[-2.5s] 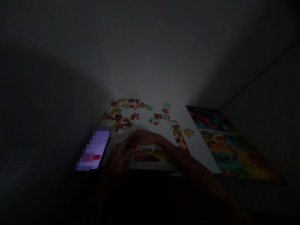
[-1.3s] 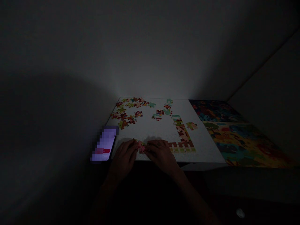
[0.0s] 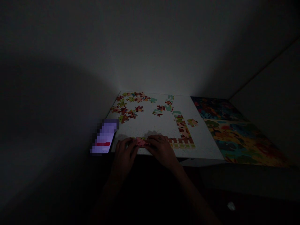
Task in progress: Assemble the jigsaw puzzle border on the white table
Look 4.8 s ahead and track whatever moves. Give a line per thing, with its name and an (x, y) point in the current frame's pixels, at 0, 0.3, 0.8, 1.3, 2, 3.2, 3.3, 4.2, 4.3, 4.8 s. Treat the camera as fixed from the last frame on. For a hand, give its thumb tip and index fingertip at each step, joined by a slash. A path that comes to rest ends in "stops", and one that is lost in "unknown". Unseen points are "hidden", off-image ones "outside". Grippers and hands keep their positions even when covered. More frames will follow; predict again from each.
left hand: (136, 147)/(138, 141) (137, 147)/(138, 141) (137, 147)/(140, 141) (138, 148)/(141, 141) (143, 151)/(144, 141) (139, 145)/(142, 140) (140, 145)/(142, 140) (139, 150)/(142, 144) stops
right hand: (146, 147)/(144, 142) (146, 147)/(144, 142) (146, 147)/(144, 142) (146, 147)/(144, 142) (145, 147)/(145, 142) (194, 119)/(196, 117) (191, 121)/(195, 118) (192, 123)/(192, 122) (192, 122)/(192, 120) (192, 124)/(196, 124)

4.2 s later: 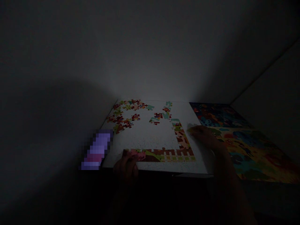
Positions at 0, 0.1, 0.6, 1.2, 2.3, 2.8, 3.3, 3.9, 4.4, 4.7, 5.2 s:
yellow-green and peach edge puzzle piece: (191, 131) (191, 131) (193, 130) (192, 129) (164, 126) (137, 135) (131, 139) (128, 143) stops
right hand: (191, 132)/(192, 130) (192, 131)/(192, 128) (192, 132)/(196, 133) (193, 132)/(199, 129) (168, 126)/(173, 125) (138, 135)/(139, 128) (132, 138)/(131, 132) (130, 143)/(129, 137) (132, 143)/(130, 138) (133, 142)/(128, 139) (132, 143)/(128, 142)

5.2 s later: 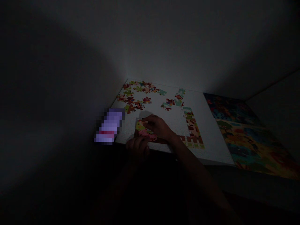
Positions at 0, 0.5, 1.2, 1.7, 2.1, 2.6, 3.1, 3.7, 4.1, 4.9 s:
left hand: (147, 145)/(148, 138) (147, 146)/(149, 139) (147, 146)/(148, 139) (145, 144)/(148, 138) (144, 144)/(147, 137) (143, 143)/(147, 137) (143, 145)/(148, 137) (146, 130)/(149, 124) (148, 115)/(145, 108) (146, 127)/(148, 123)
right hand: (144, 124)/(140, 122) (144, 125)/(140, 123) (144, 126)/(142, 128) (147, 121)/(143, 122) (165, 104)/(160, 103) (173, 103)/(169, 102) (171, 104)/(168, 102) (170, 103)/(167, 103) stops

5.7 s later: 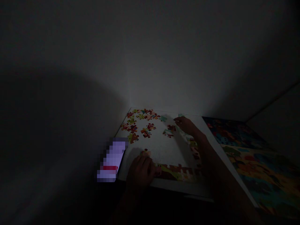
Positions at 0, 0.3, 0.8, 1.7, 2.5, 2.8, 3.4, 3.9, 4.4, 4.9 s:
red, orange and purple edge puzzle piece: (172, 128) (172, 128) (172, 128) (172, 127) (174, 126) (175, 126) (177, 129) (173, 131) (162, 135) (149, 138)
right hand: (174, 122)/(171, 121) (187, 121)/(184, 120) (186, 122)/(183, 120) (174, 130)/(173, 125) unknown

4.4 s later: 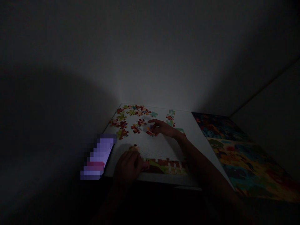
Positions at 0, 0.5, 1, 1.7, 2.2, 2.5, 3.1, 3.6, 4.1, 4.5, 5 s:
red, orange and purple edge puzzle piece: (151, 131) (138, 134) (136, 137) (135, 140) stops
right hand: (153, 132)/(148, 124) (138, 136)/(140, 131) (135, 139)/(139, 134) (135, 142)/(139, 136) (135, 143)/(140, 137) (136, 143)/(140, 138) (136, 143)/(138, 140) (137, 143)/(137, 140) (136, 143)/(137, 142) (140, 138)/(137, 139) (153, 127)/(149, 125)

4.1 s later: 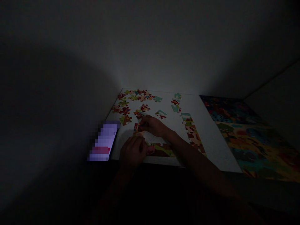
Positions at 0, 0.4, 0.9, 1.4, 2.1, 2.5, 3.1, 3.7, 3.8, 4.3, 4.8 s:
dark red and green patterned puzzle piece: (139, 113) (139, 113) (139, 113) (139, 113) (139, 113) (139, 114) (134, 110) stops
left hand: (143, 141)/(145, 141) (143, 140)/(145, 142) (141, 141)/(145, 139) (138, 143)/(144, 142) (140, 138)/(144, 130) stops
right hand: (140, 129)/(140, 128) (143, 124)/(140, 124) (157, 113)/(153, 110) (156, 114)/(152, 113) (158, 112)/(154, 110) (144, 120)/(140, 117) (138, 117)/(136, 112) (182, 105)/(177, 103) (184, 104)/(179, 103) (184, 106)/(180, 105) (183, 107)/(179, 106)

